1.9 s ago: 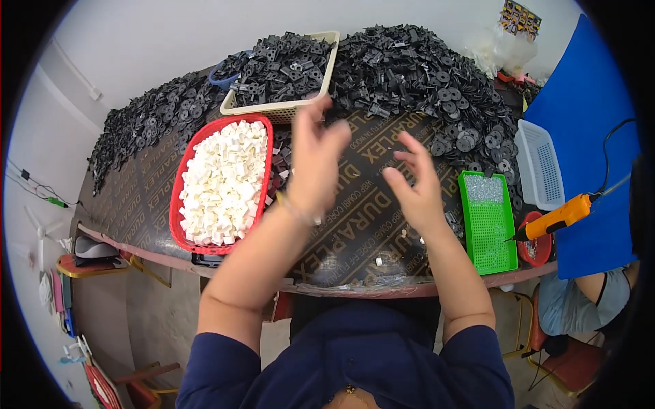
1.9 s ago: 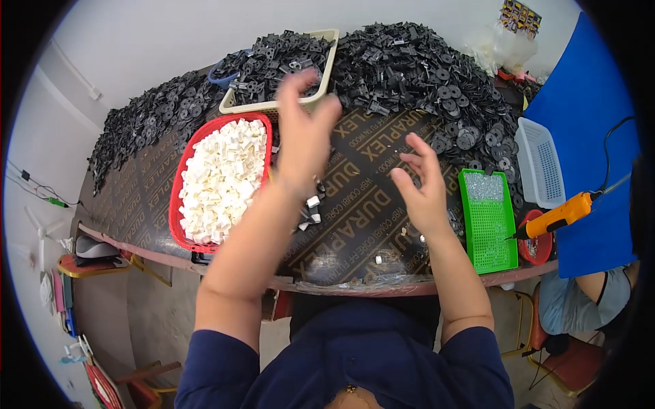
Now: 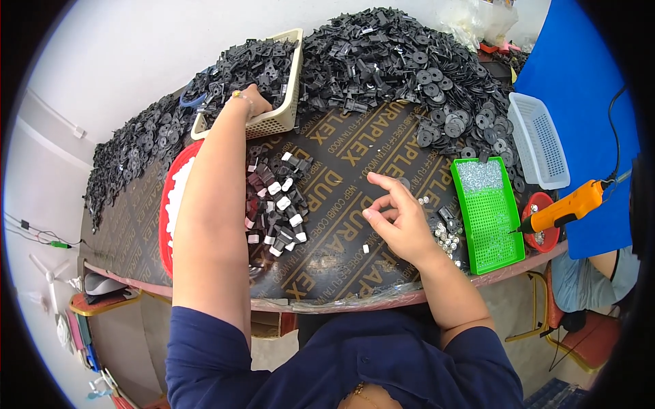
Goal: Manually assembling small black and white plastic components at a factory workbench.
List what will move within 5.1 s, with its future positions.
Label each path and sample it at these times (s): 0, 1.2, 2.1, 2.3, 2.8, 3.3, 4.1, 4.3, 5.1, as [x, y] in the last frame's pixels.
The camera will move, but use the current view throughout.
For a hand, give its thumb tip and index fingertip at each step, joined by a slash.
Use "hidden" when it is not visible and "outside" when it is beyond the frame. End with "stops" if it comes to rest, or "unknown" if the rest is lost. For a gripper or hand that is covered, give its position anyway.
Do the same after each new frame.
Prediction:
left hand: [273, 113]/[256, 90] [245, 69]/[245, 61] [427, 207]/[430, 185] [448, 205]/[446, 182] [353, 174]/[362, 166] [332, 176]/[337, 163] [336, 174]/[338, 163] stops
right hand: [369, 214]/[370, 178] [362, 217]/[360, 194] [371, 301]/[354, 288] [377, 303]/[358, 291] [360, 194]/[351, 187] [302, 132]/[305, 91] [373, 143]/[363, 133] [371, 150]/[361, 130] [404, 149]/[388, 128]

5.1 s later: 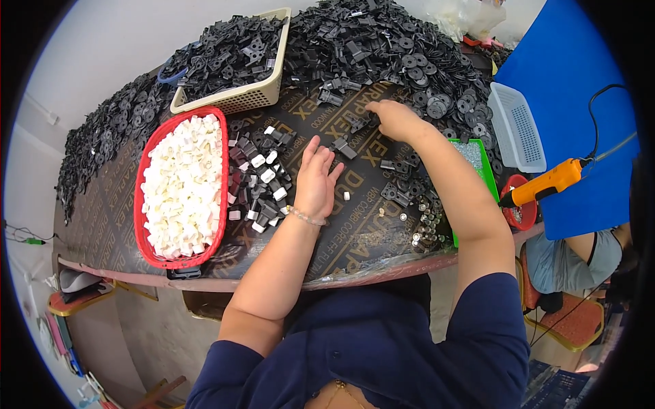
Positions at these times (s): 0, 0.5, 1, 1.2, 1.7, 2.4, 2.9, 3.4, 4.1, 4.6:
black plastic bracket: [345, 149] [348, 177] [340, 155] [346, 152] [334, 147] [349, 159] [354, 159] [362, 155] [338, 144] [324, 142]
black plastic plate with holes: [394, 193] [394, 193] [392, 191] [393, 173] [363, 146] [355, 149] [358, 151] [364, 150] [325, 140] [311, 139]
left hand: [324, 150]/[317, 139] [339, 152]/[361, 150] [341, 161]/[336, 134] [343, 156]/[343, 136] [330, 149]/[331, 134] [341, 158]/[342, 146] [341, 159]/[350, 148] [359, 167]/[359, 156] [334, 148]/[330, 142] [325, 144]/[311, 134]
right hand: [385, 127]/[369, 106] [367, 171]/[357, 150] [401, 206]/[405, 190] [394, 182]/[389, 163] [373, 163]/[364, 130] [358, 164]/[363, 141] [360, 164]/[366, 143] [370, 152]/[369, 147] [214, 200]/[206, 193] [354, 144]/[352, 133]

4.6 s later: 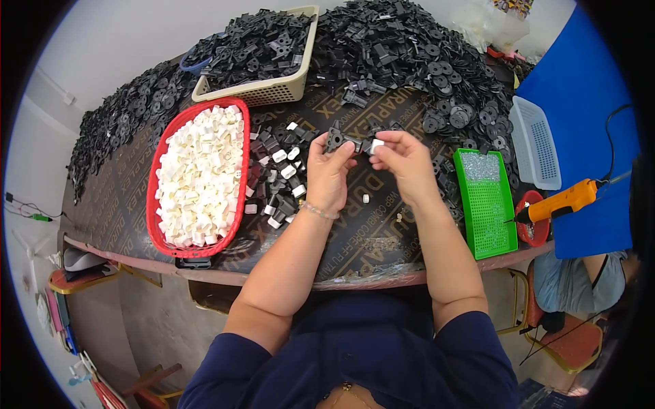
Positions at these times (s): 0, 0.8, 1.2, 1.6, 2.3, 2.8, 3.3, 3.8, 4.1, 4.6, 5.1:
black plastic bracket: [348, 142] [370, 137] [266, 167] hidden hidden hidden hidden hidden hidden hidden hidden
black plastic plate with holes: [336, 138] [371, 130] [263, 159] hidden hidden hidden hidden hidden hidden hidden hidden
white plastic cap: [377, 146] [370, 153] [269, 186] hidden hidden hidden hidden hidden hidden hidden hidden
black plastic bracket: hidden hidden [373, 150] [373, 150] [369, 152] [354, 146] [338, 140] [379, 170] [355, 161] stops
left hand: [350, 144]/[336, 133] [348, 145]/[372, 145] [334, 145]/[357, 147] [328, 143]/[336, 140] [380, 176]/[373, 161] [385, 190]/[383, 171] [343, 149]/[337, 123] [378, 180]/[384, 154] [354, 168]/[357, 142] stops
right hand: [378, 147]/[377, 136] [363, 162]/[361, 128] [268, 198]/[267, 149] [382, 119]/[380, 110] [446, 103]/[447, 103] [357, 165]/[342, 161] [291, 66]/[287, 55] [534, 243]/[533, 238] [522, 226]/[523, 202] [522, 216]/[523, 203] [536, 200]/[533, 197]

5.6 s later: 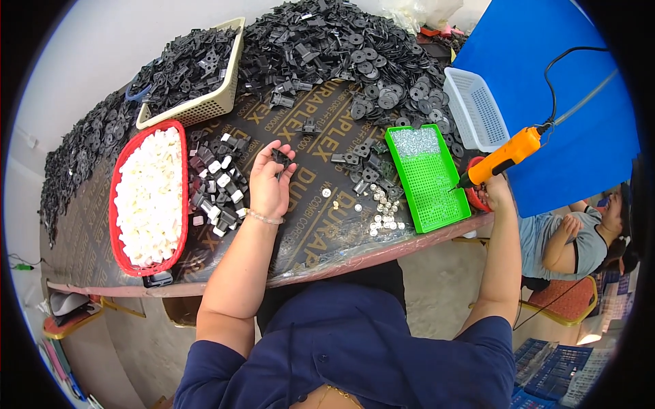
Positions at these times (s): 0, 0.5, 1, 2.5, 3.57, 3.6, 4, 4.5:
black plastic bracket: [280, 160] [279, 159] [279, 159] [287, 148] [300, 146] [303, 146] [305, 151] [297, 157]
black plastic plate with holes: hidden hidden hidden [302, 142] [301, 140] [303, 141] [306, 147] [295, 154]
left hand: [280, 165]/[279, 143] [279, 164]/[277, 142] [272, 159]/[277, 144] [283, 152]/[283, 138] [296, 156]/[298, 142] [298, 157]/[300, 143] [302, 164]/[302, 155] [300, 159]/[294, 146]
right hand: [479, 170]/[477, 171] [482, 178]/[483, 173] [370, 222]/[369, 207] [304, 158]/[301, 124] [307, 151]/[305, 124] [308, 147]/[307, 125] [312, 143]/[311, 140] [269, 116]/[272, 99]

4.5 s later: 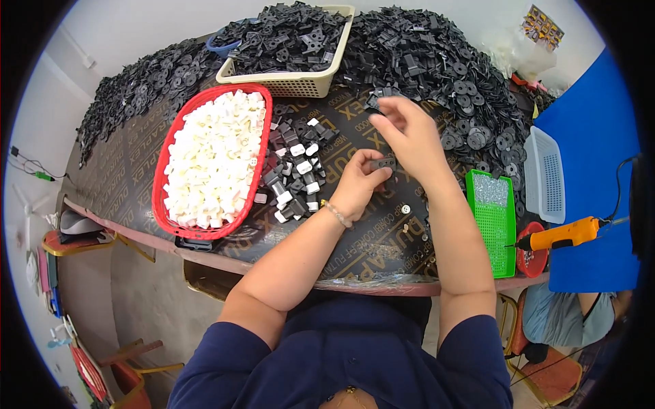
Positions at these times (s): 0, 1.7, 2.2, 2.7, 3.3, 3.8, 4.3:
black plastic bracket: [384, 168] [379, 150] [377, 154] [341, 166] hidden hidden hidden
black plastic plate with holes: [384, 164] [367, 145] [368, 147] [344, 159] hidden hidden hidden
white plastic cap: hidden [397, 156] [393, 163] [337, 185] hidden hidden hidden
black plastic bracket: [375, 104] [375, 104] [375, 104] [375, 104] [375, 135] [374, 165] [375, 159]
left hand: [389, 171]/[384, 155] [370, 149]/[367, 144] [370, 151]/[371, 146] [378, 165]/[392, 172] [368, 158]/[378, 158] [374, 156]/[381, 151] [375, 158]/[383, 150]
right hand: [378, 120]/[384, 103] [399, 157]/[396, 148] [391, 168]/[391, 154] [333, 196]/[344, 148] [381, 120]/[379, 113] [434, 177]/[441, 165] [434, 195]/[436, 182]

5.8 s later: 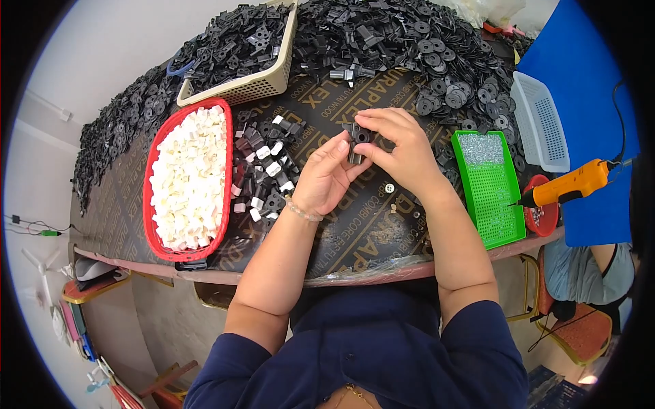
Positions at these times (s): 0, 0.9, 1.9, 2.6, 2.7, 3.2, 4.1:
black plastic bracket: [358, 145] [348, 146] [334, 143] [352, 154] [354, 152] [347, 146] [346, 148]
black plastic plate with holes: [361, 136] [346, 142] [324, 133] [342, 145] [345, 141] [335, 137] [334, 140]
left hand: [344, 142]/[355, 132] [355, 151]/[352, 133] [326, 137]/[326, 128] [351, 144]/[352, 135] [349, 143]/[351, 134] [337, 139]/[336, 130] [337, 144]/[334, 137]
right hand: [364, 148]/[361, 121] [357, 132]/[360, 128] [299, 63]/[295, 52] [281, 44]/[280, 41] [282, 37]/[279, 34] [334, 70]/[334, 62] [402, 164]/[407, 153]

